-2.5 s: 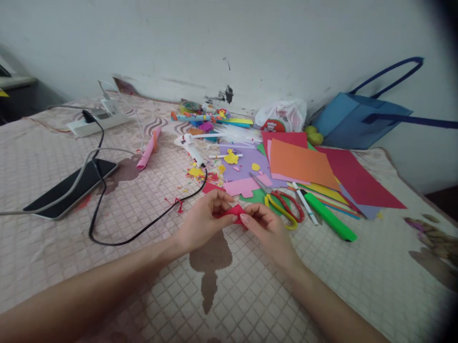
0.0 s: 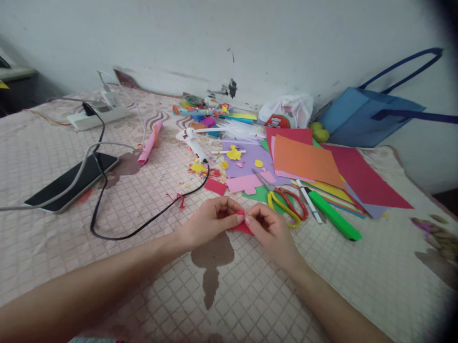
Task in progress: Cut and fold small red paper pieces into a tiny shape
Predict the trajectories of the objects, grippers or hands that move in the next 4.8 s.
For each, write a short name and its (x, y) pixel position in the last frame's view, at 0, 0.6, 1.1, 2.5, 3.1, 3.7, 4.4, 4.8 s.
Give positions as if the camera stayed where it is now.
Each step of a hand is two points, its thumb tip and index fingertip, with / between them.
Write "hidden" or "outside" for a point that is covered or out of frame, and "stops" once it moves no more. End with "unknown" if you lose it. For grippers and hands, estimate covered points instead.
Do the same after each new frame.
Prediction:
small folded red paper: (242, 225) (241, 225) (241, 226) (240, 225) (244, 219) (244, 219) (243, 216) (244, 211)
left hand: (246, 217)/(244, 216) (245, 216)/(240, 224) (244, 217)/(240, 224) (243, 227)/(234, 232) (243, 210)/(240, 220) (243, 209)/(235, 215) (247, 219)/(242, 231) (249, 224)/(242, 237)
right hand: (246, 216)/(247, 226) (247, 217)/(250, 228) (246, 217)/(250, 228) (245, 221)/(247, 227) (250, 211)/(252, 221) (250, 212)/(255, 222) stops

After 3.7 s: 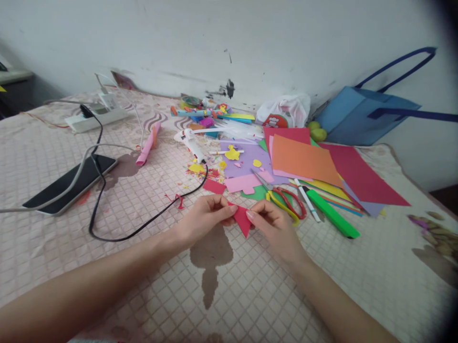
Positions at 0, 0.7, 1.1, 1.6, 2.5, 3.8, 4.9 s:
small folded red paper: (242, 219) (241, 216) (242, 211) (242, 212) (234, 220) (229, 225) (231, 217)
left hand: (240, 209)/(233, 215) (245, 219)/(240, 231) (247, 223)/(240, 237) (246, 237)/(234, 237) (238, 206)/(229, 213) (235, 205)/(225, 215) (235, 227)/(223, 229)
right hand: (248, 212)/(253, 222) (248, 211)/(251, 222) (250, 210)/(254, 221) (250, 208)/(253, 219) (242, 214)/(246, 226) (236, 221)/(243, 230) (238, 219)/(245, 229)

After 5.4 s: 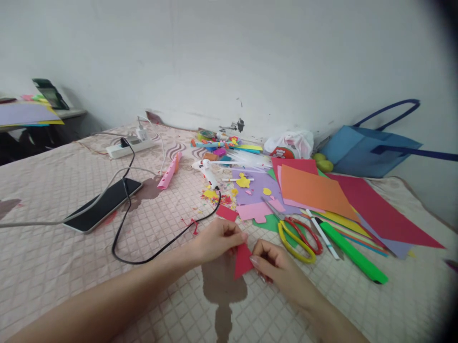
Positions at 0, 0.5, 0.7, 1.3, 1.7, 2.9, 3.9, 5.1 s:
small folded red paper: (243, 260) (249, 245) (247, 243) (242, 254) (243, 254) (248, 252) (245, 259) (249, 251)
left hand: (252, 237)/(241, 248) (255, 250)/(240, 261) (253, 247)/(240, 259) (249, 236)/(243, 244) (248, 235)/(243, 241) (257, 254)/(247, 263) (255, 245)/(247, 252) (257, 250)/(247, 256)
right hand: (250, 257)/(259, 267) (255, 245)/(263, 257) (254, 247)/(260, 256) (250, 256)/(259, 265) (251, 254)/(259, 264) (256, 252)/(262, 266) (253, 260)/(262, 270) (293, 229)/(299, 228)

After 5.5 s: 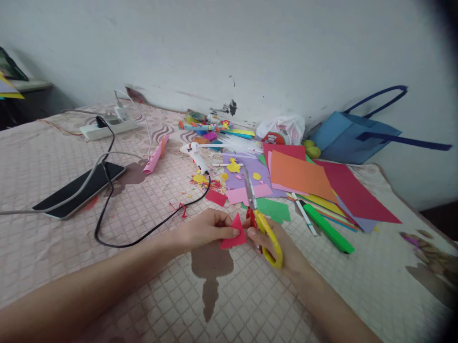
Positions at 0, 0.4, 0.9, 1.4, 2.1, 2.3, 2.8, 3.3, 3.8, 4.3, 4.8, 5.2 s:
small folded red paper: (235, 233) (233, 235) (227, 213) (227, 210) (227, 210) (226, 211) (226, 211) (225, 211) (232, 228) (234, 232) (242, 227) (244, 220)
scissors with yellow and red handles: (258, 223) (256, 229) (256, 230) (252, 236) (251, 237) (251, 237) (251, 236) (252, 236) (283, 205) stops
left hand: (244, 234)/(233, 240) (243, 226)/(234, 234) (232, 200)/(225, 208) (232, 199)/(224, 206) (231, 197)/(222, 207) (231, 197)/(222, 208) (231, 198)/(222, 208) (231, 198)/(222, 208) (240, 216)/(228, 226) (241, 219)/(233, 229) (246, 244)/(243, 216) (242, 228)/(239, 211)
right hand: (247, 229)/(247, 230) (237, 238)/(247, 245) (246, 236)/(244, 236) (238, 244)/(244, 247) (239, 243)/(246, 249) (237, 244)/(247, 250) (237, 244)/(249, 249) (237, 245)/(251, 251) (280, 208)/(286, 203) (243, 230)/(243, 239) (245, 227)/(252, 238) (255, 219)/(260, 217)

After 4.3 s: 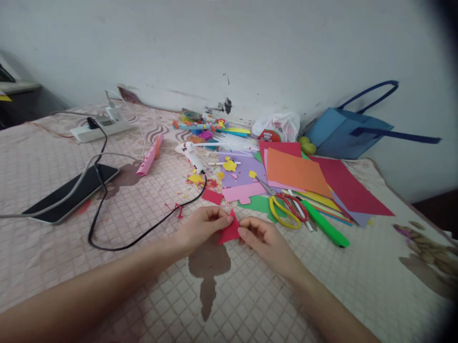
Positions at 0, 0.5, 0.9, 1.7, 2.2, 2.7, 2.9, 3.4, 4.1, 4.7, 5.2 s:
small folded red paper: (230, 231) (238, 225) (240, 219) (237, 219) (240, 214) (236, 220) (235, 222) (234, 226) (237, 233) (235, 233) (234, 228)
left hand: (237, 217)/(229, 228) (242, 242)/(239, 215) (238, 226)/(234, 209) (231, 227)/(237, 216) (234, 221)/(232, 222) (237, 225)/(232, 216) (238, 226)/(234, 221) (236, 223)/(232, 228) (237, 226)/(235, 229) (237, 224)/(235, 230) (233, 219)/(231, 225)
right hand: (239, 229)/(239, 238) (241, 226)/(248, 236) (251, 217)/(256, 215) (249, 229)/(244, 218) (246, 220)/(249, 220) (241, 225)/(243, 215) (239, 228)/(242, 229) (237, 229)/(240, 233) (239, 228)/(239, 235) stops

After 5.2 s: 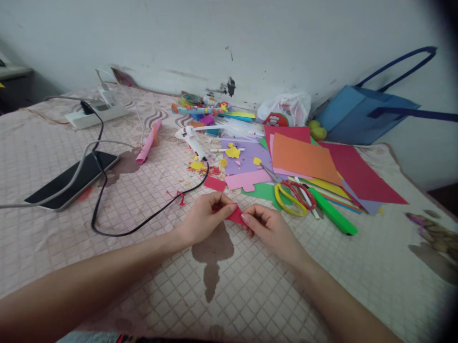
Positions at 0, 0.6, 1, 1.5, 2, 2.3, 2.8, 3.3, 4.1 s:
left hand: (237, 206)/(234, 212) (235, 203)/(232, 210) (238, 210)/(236, 216) (244, 218)/(239, 224) (238, 206)/(237, 212) (238, 205)/(236, 212) (241, 208)/(238, 220) (231, 194)/(237, 218) (247, 223)/(239, 231)
right hand: (242, 215)/(244, 224) (248, 208)/(245, 225) (240, 221)/(244, 226) (246, 212)/(252, 221) (246, 211)/(253, 221) (247, 210)/(253, 220) (247, 211)/(252, 222) (247, 210)/(254, 221) (244, 212)/(250, 223)

